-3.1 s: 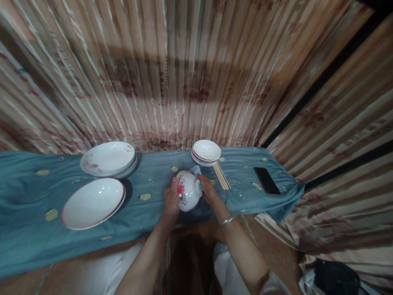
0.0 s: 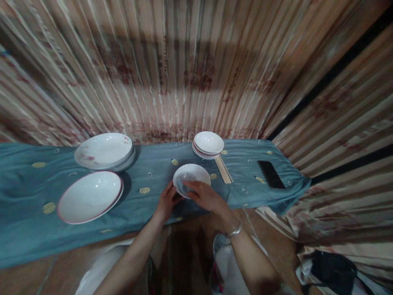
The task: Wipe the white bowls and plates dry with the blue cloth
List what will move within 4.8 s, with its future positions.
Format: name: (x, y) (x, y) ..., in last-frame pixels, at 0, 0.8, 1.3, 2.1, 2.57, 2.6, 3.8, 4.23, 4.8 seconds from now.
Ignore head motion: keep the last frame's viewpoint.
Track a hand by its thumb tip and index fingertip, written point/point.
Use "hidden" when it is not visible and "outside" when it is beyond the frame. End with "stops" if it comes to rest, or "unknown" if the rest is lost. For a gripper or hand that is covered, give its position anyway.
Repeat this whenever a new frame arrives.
white bowl with red flower pattern: (192, 178) (187, 179) (189, 179) (191, 180) (191, 180) (192, 181) (218, 137) (216, 136) (212, 138)
light blue cloth: (189, 180) (199, 165) (195, 185) (189, 178) (182, 190) (182, 191) (215, 163) (213, 158) (211, 161)
left hand: (177, 185)/(177, 179) (178, 185)/(177, 177) (179, 186)/(178, 177) (179, 185)/(179, 177) (176, 185)/(177, 179) (177, 185)/(177, 179) (200, 147)/(195, 137) (199, 140)/(199, 133) (197, 140)/(197, 133)
right hand: (188, 192)/(181, 182) (193, 176)/(189, 170) (193, 189)/(192, 195) (183, 188)/(181, 183) (184, 192)/(177, 192) (186, 192)/(179, 193) (225, 155)/(217, 158) (221, 150)/(219, 156) (215, 152)/(212, 155)

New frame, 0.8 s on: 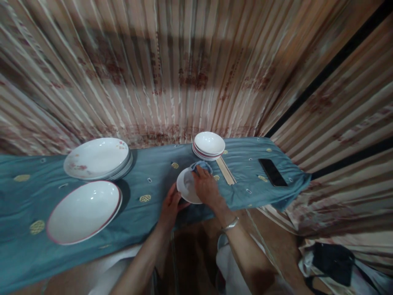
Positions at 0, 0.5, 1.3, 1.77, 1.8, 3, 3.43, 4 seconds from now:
white bowl with red flower pattern: (191, 185) (194, 185) (196, 186) (197, 187) (197, 187) (224, 140) (220, 137) (214, 139)
light blue cloth: (201, 168) (199, 189) (191, 182) (185, 196) (186, 198) (219, 166) (215, 159) (213, 163)
left hand: (181, 191)/(178, 182) (182, 192)/(180, 182) (183, 191)/(181, 182) (179, 191)/(179, 184) (180, 191)/(179, 184) (203, 150)/(196, 139) (200, 142)/(199, 135) (197, 141)/(196, 134)
right hand: (196, 180)/(191, 173) (197, 194)/(196, 200) (186, 193)/(183, 187) (188, 198)/(181, 198) (190, 198)/(183, 200) (229, 157)/(221, 160) (223, 151)/(222, 158) (217, 154)/(214, 156)

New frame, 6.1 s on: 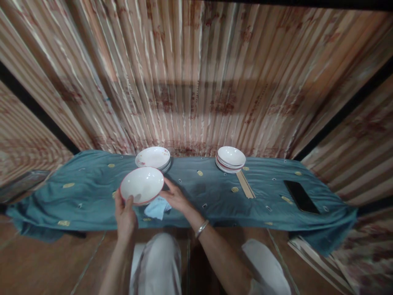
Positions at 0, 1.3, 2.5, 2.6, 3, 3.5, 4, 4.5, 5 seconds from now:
light blue cloth: (157, 208) (217, 180) (201, 181) (201, 184) (208, 196) (217, 183) (207, 181) (208, 195) (220, 185)
white bowl with pink rim: (142, 186) (207, 187) stops
left hand: (134, 194)/(122, 185) (197, 181)/(194, 177) (200, 184)/(196, 178) stops
right hand: (158, 193)/(158, 178) (225, 188)/(222, 183) (201, 184)/(197, 179) (202, 188)/(197, 185) (209, 199)/(204, 199) (214, 187)/(211, 184) (201, 189)/(197, 184) (211, 201)/(206, 201) (219, 191)/(215, 191)

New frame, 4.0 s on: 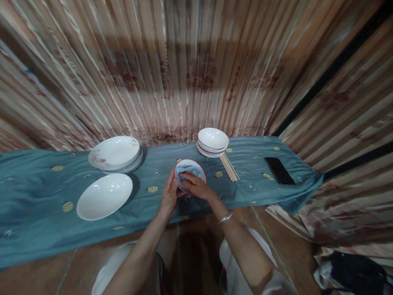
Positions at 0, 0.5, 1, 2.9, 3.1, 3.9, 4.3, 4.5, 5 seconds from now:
light blue cloth: (187, 172) (189, 187) (202, 173) (186, 183) (191, 187) (202, 170) (199, 164) (197, 162) (185, 162)
right hand: (182, 182)/(176, 177) (194, 194)/(188, 194) (201, 180)/(197, 181) (185, 194)/(184, 200) (193, 197)/(193, 204) (204, 176)/(200, 171) (198, 171)/(195, 162) (193, 171)/(191, 160) (180, 177)/(177, 164)

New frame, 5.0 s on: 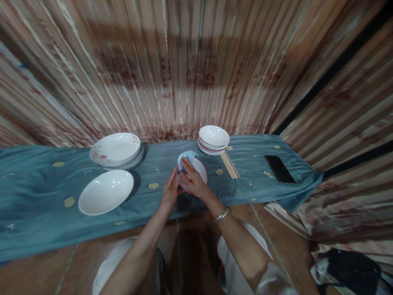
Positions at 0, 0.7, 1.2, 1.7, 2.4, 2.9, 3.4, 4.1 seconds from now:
light blue cloth: (185, 159) (187, 180) (198, 169) (188, 168) (184, 184) (208, 173) (207, 177) (208, 172)
white bowl with pink rim: (193, 175) (193, 174) (192, 175) (192, 175) (191, 174) (189, 175) (184, 174) (188, 174)
left hand: (180, 174)/(177, 167) (181, 174)/(177, 167) (182, 174)/(178, 166) (181, 174)/(176, 166) (179, 173)/(176, 167) (177, 173)/(174, 166) (173, 181)/(169, 168) (191, 180)/(189, 180)
right hand: (180, 174)/(177, 160) (191, 190)/(179, 187) (196, 181)/(189, 177) (184, 175)/(181, 165) (185, 191)/(180, 189) (210, 182)/(204, 179) (209, 182)/(203, 179) (209, 176)/(202, 171)

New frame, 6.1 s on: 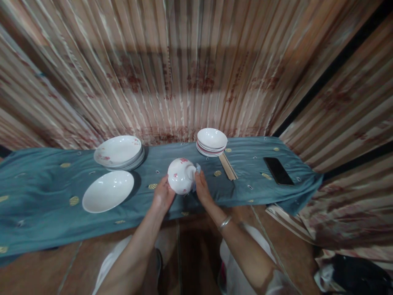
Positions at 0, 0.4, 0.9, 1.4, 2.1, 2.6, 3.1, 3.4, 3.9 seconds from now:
light blue cloth: (196, 174) (197, 177) (193, 182) (187, 177) (184, 165) (179, 176) (181, 178) (183, 172) (196, 160)
left hand: (170, 173)/(174, 167) (168, 175)/(173, 168) (169, 174)/(175, 168) (166, 173)/(176, 167) (168, 173)/(179, 166) (164, 174)/(176, 168) (166, 172)/(177, 168) (169, 171)/(178, 165) (178, 173)/(181, 173)
right hand: (196, 171)/(196, 166) (188, 182)/(196, 172) (180, 197)/(188, 179) (178, 196)/(177, 179) (176, 175)/(174, 166) (174, 188)/(168, 178) (179, 192)/(170, 182) (179, 184)/(173, 173) (189, 169)/(186, 160)

